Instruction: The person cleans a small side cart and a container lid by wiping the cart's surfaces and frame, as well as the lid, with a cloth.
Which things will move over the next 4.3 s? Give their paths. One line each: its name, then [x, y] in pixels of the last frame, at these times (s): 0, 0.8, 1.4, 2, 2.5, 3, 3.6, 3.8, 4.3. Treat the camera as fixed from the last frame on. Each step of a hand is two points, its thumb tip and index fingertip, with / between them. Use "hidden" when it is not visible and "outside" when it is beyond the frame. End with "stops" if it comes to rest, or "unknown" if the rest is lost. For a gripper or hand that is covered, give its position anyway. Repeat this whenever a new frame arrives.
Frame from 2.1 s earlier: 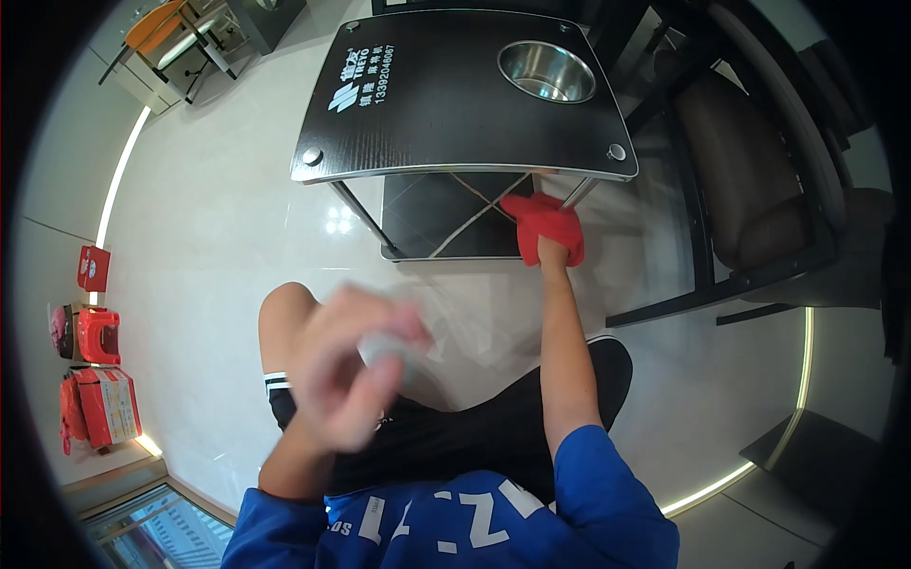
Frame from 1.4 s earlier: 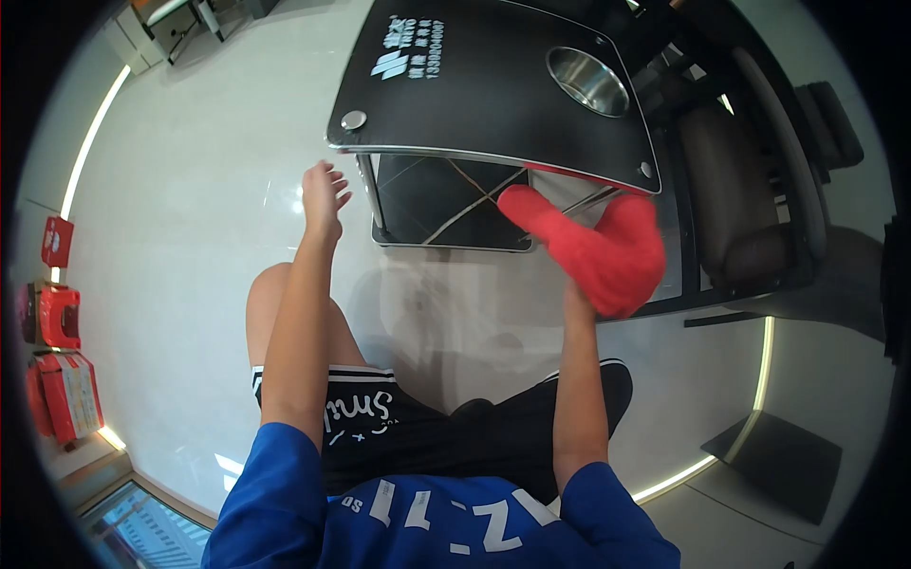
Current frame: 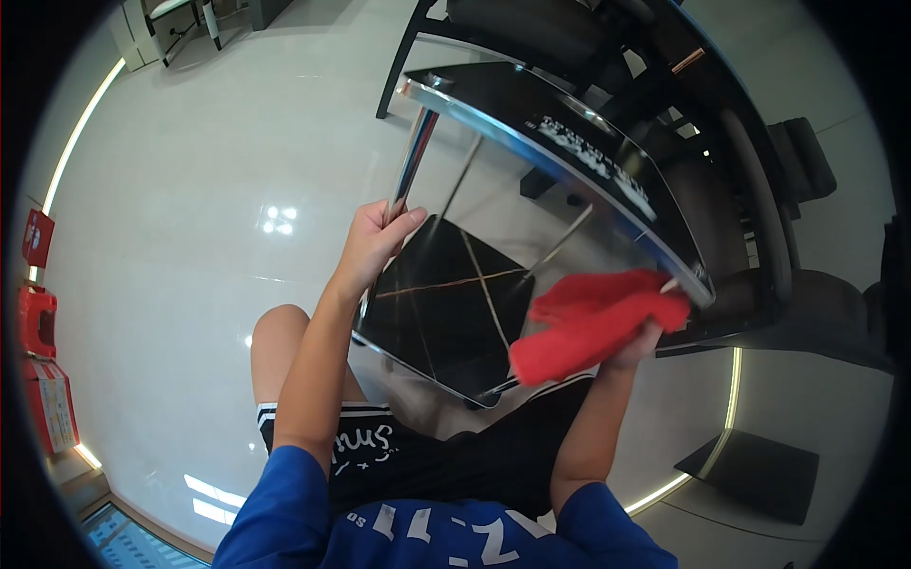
black two-tier side cart: [498, 235] [479, 196] [492, 193] [489, 192] [476, 207] [486, 219] [483, 202] [474, 196] [487, 188]
red cloth: [595, 321] [587, 181] [537, 273] [595, 174] [527, 289] [568, 336] [430, 316] [428, 309] [434, 333]
left hand: [418, 207]/[396, 230] [436, 175]/[423, 219] [439, 156]/[430, 200] [429, 169]/[420, 212] [431, 173]/[417, 218] [454, 176]/[441, 224] [444, 189]/[464, 223] [415, 192]/[438, 205] [374, 176]/[374, 120]
right hand: [646, 312]/[633, 277] [617, 138]/[605, 138] [553, 257]/[551, 254] [617, 146]/[613, 141] [535, 282]/[539, 274] [554, 346]/[577, 322] [416, 302]/[425, 286] [419, 289]/[424, 277] [434, 324]/[448, 307]

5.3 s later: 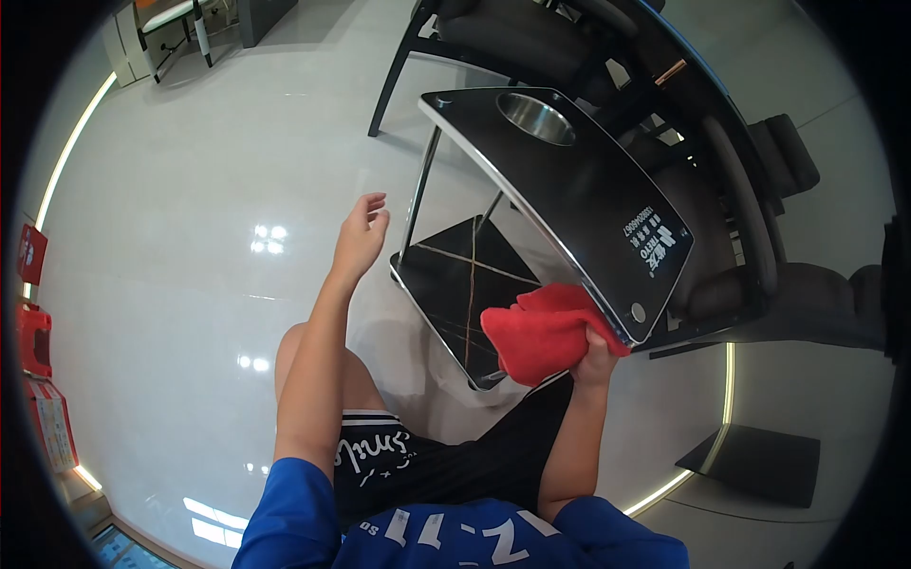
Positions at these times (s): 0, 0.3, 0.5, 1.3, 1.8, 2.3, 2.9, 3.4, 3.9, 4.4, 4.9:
black two-tier side cart: [541, 228] [541, 228] [534, 224] [493, 202] [501, 222] [500, 233] [508, 236] [506, 231] [500, 225] [486, 214] [514, 257]
red cloth: [548, 333] [539, 340] [543, 344] [570, 281] [561, 298] [538, 316] [563, 298] [526, 326] [465, 330] [358, 282] [478, 382]
left hand: [385, 212]/[380, 192] [428, 202]/[413, 174] [425, 185]/[422, 185] [404, 247]/[410, 244] [395, 255]/[399, 259] [386, 222]/[394, 236] [382, 220]/[391, 235] [387, 230]/[394, 242] [392, 248]/[398, 247] [332, 247]/[340, 221] [349, 191]/[377, 171]
right hand: [584, 324]/[597, 294] [576, 337]/[591, 305] [579, 340]/[593, 314] [599, 259]/[611, 251] [557, 287]/[570, 274] [528, 304]/[535, 298] [568, 286]/[574, 274] [526, 312]/[523, 307] [474, 345]/[467, 323] [356, 283]/[367, 253] [481, 379]/[496, 349]

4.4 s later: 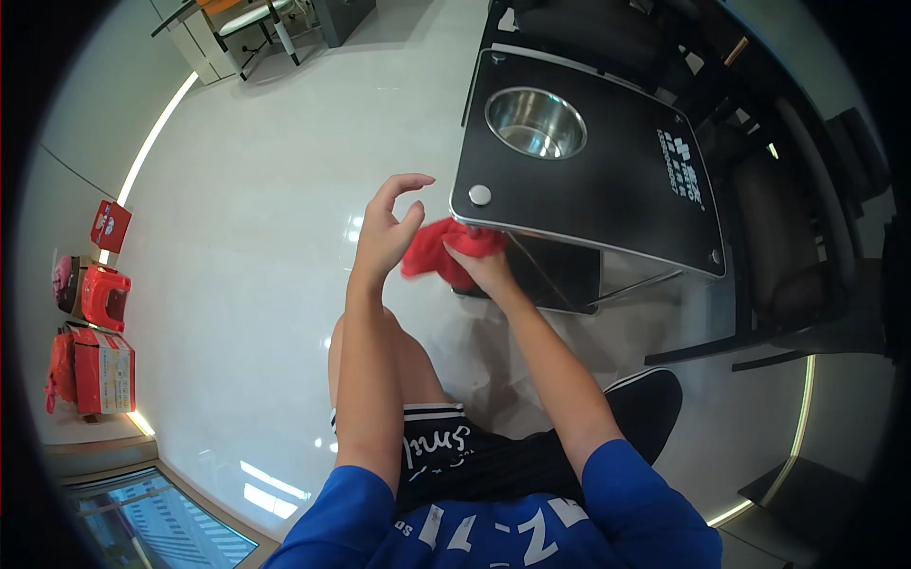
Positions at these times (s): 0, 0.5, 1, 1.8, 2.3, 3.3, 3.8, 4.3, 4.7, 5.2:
black two-tier side cart: [572, 188] [596, 233] [626, 223] [612, 205] [630, 207] [623, 206] [623, 205] [629, 210] stops
red cloth: [447, 249] [557, 358] [661, 322] [627, 315] [627, 308] [646, 298] [639, 299] [645, 299] [631, 307] [700, 331]
left hand: [422, 207]/[431, 183] [438, 154]/[466, 142] [551, 241]/[565, 229] [579, 243]/[573, 225] [594, 251]/[584, 227] [570, 236]/[565, 210] [558, 232]/[562, 215] [581, 231]/[574, 237] [584, 230]/[579, 233] [597, 234]/[595, 220]
right hand: [445, 249]/[458, 222] [561, 354]/[578, 325] [682, 308]/[701, 299] [652, 294]/[664, 291] [638, 286]/[656, 280] [658, 279]/[675, 271] [650, 290]/[662, 279] [665, 279]/[674, 274] [639, 294]/[641, 289] [710, 333]/[720, 325]

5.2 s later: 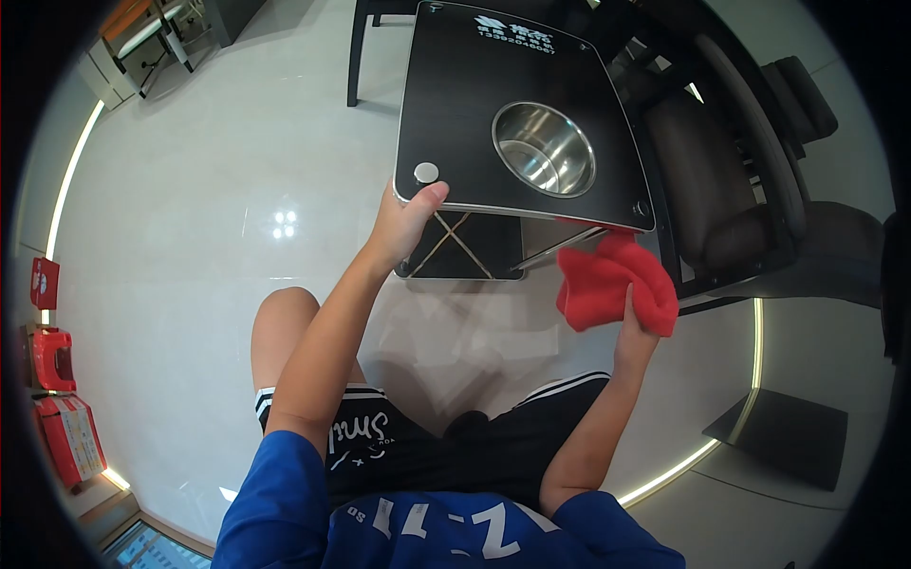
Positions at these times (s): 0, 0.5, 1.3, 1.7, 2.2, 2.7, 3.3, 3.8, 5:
red cloth: [615, 284] [484, 261] [399, 232] [406, 237] [467, 260] [491, 365] [447, 306] [410, 295] [447, 328]
left hand: [441, 185]/[443, 169] [373, 160]/[402, 160] [377, 181]/[376, 183] [387, 178]/[391, 188] [402, 273]/[382, 289] [470, 357]/[500, 303] [446, 306]/[456, 299] [420, 268]/[437, 251] [340, 270]/[365, 265]
right hand: [628, 285]/[641, 274] [482, 279]/[489, 252] [392, 228]/[398, 209] [401, 232]/[414, 205] [474, 273]/[466, 250] [504, 351]/[467, 342] [474, 335]/[460, 317] [441, 294]/[440, 269] [456, 332]/[416, 318]

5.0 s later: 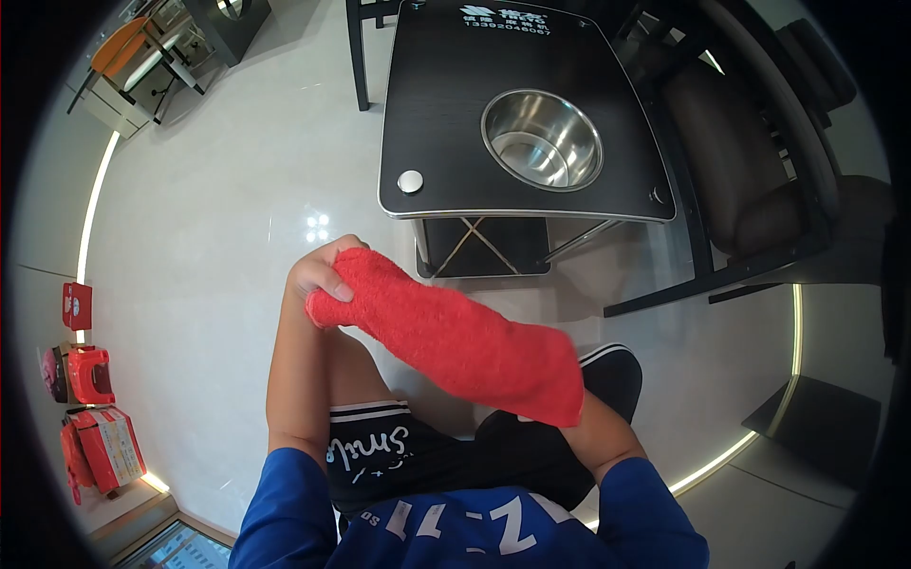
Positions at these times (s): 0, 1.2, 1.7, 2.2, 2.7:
red cloth: [448, 339] [510, 289] [405, 262] [429, 272] [582, 378]
left hand: [335, 288]/[360, 280] [409, 224]/[408, 206] [411, 211]/[408, 206] [401, 245]/[399, 249] [399, 433]/[410, 441]
right hand: [459, 342]/[420, 328] [519, 258]/[494, 252] [411, 235]/[417, 210] [438, 247]/[444, 237] [641, 381]/[612, 371]

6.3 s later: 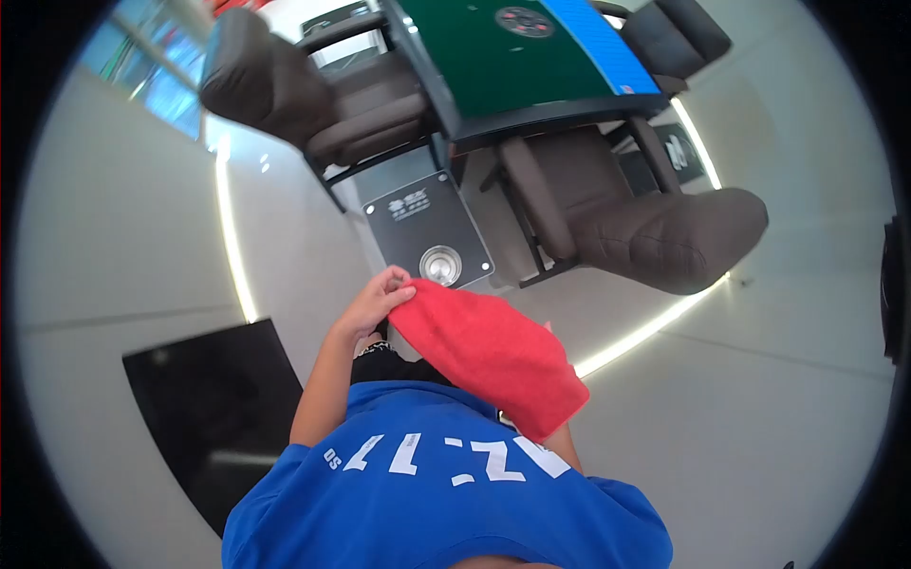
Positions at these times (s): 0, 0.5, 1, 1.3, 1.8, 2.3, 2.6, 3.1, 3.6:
red cloth: [491, 353] [451, 400] [399, 456] [372, 479] [380, 464] [458, 501] [495, 488] [493, 428] [512, 401]
left hand: [412, 289]/[410, 284] [437, 387]/[423, 353] [402, 506]/[382, 496] [393, 547]/[346, 509] [352, 491]/[349, 472] [408, 457]/[443, 441] [467, 452]/[491, 439] [455, 425]/[468, 410] [447, 398]/[456, 390]

